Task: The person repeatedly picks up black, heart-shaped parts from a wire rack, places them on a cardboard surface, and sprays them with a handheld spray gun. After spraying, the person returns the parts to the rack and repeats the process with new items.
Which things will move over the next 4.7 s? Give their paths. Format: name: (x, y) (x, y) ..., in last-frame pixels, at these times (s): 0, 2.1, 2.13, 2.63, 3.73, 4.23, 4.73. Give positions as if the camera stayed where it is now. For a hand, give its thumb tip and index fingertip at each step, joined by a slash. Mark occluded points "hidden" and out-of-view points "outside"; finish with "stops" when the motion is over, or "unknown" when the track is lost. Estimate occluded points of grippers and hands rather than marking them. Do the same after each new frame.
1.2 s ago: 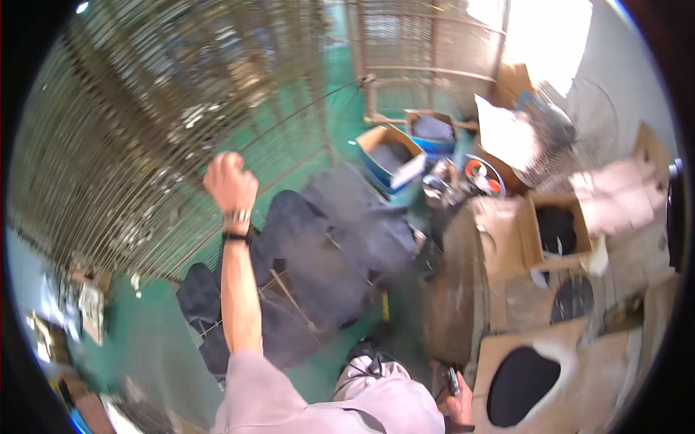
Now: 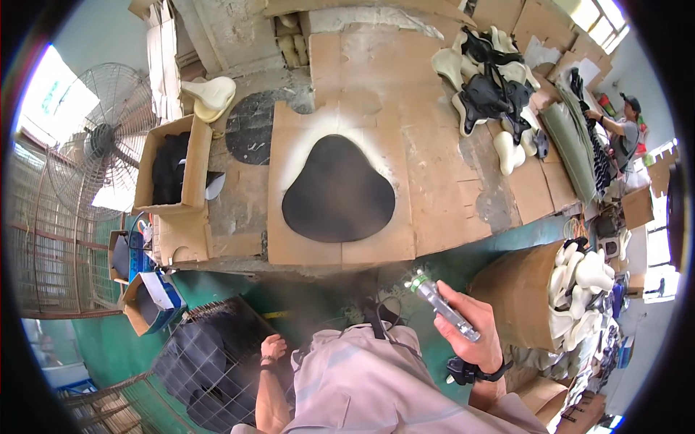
metal spray gun: (443, 307) (468, 303) (472, 301) (461, 322) (482, 317) (477, 334) (463, 307)
left hand: (280, 340)/(279, 335) (308, 297)/(314, 291) (305, 301)/(310, 295) (287, 337)/(291, 336) (292, 276)/(294, 268) (304, 229)/(295, 221) (316, 169)/(314, 173)
right hand: (441, 319)/(444, 284) (463, 321)/(470, 283) (465, 319)/(473, 281) (458, 338)/(460, 302) (473, 336)/(481, 306) (473, 346)/(479, 315) (457, 319)/(463, 292)

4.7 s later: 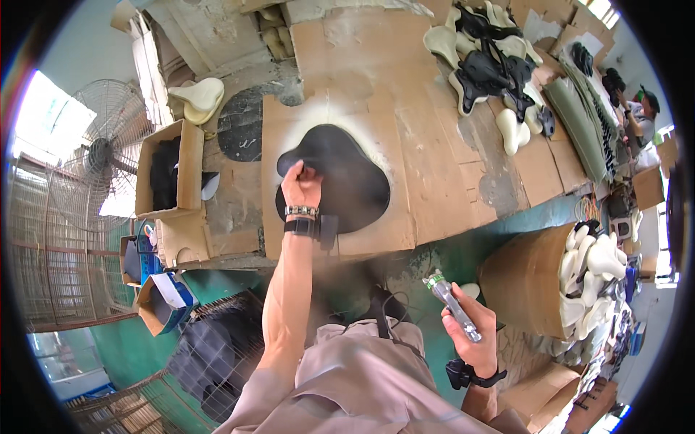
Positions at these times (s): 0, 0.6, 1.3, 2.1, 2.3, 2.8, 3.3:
metal spray gun: (454, 305) (376, 313) (264, 350) (263, 348) (291, 340) (442, 319) (424, 322)
black heart-shaped saddle cover: (324, 174) (181, 288) (189, 384) (186, 377) stops
left hand: (301, 164)/(299, 168) (191, 308)/(193, 306) (181, 400)/(178, 390) (212, 380)/(212, 376) (247, 341)/(249, 334) (295, 353)/(300, 350) (289, 330)/(290, 326)
right hand: (448, 318)/(454, 288) (379, 326)/(367, 297) (272, 358)/(255, 342) (275, 362)/(259, 344) (307, 354)/(279, 332) (433, 333)/(444, 301) (423, 338)/(418, 299)

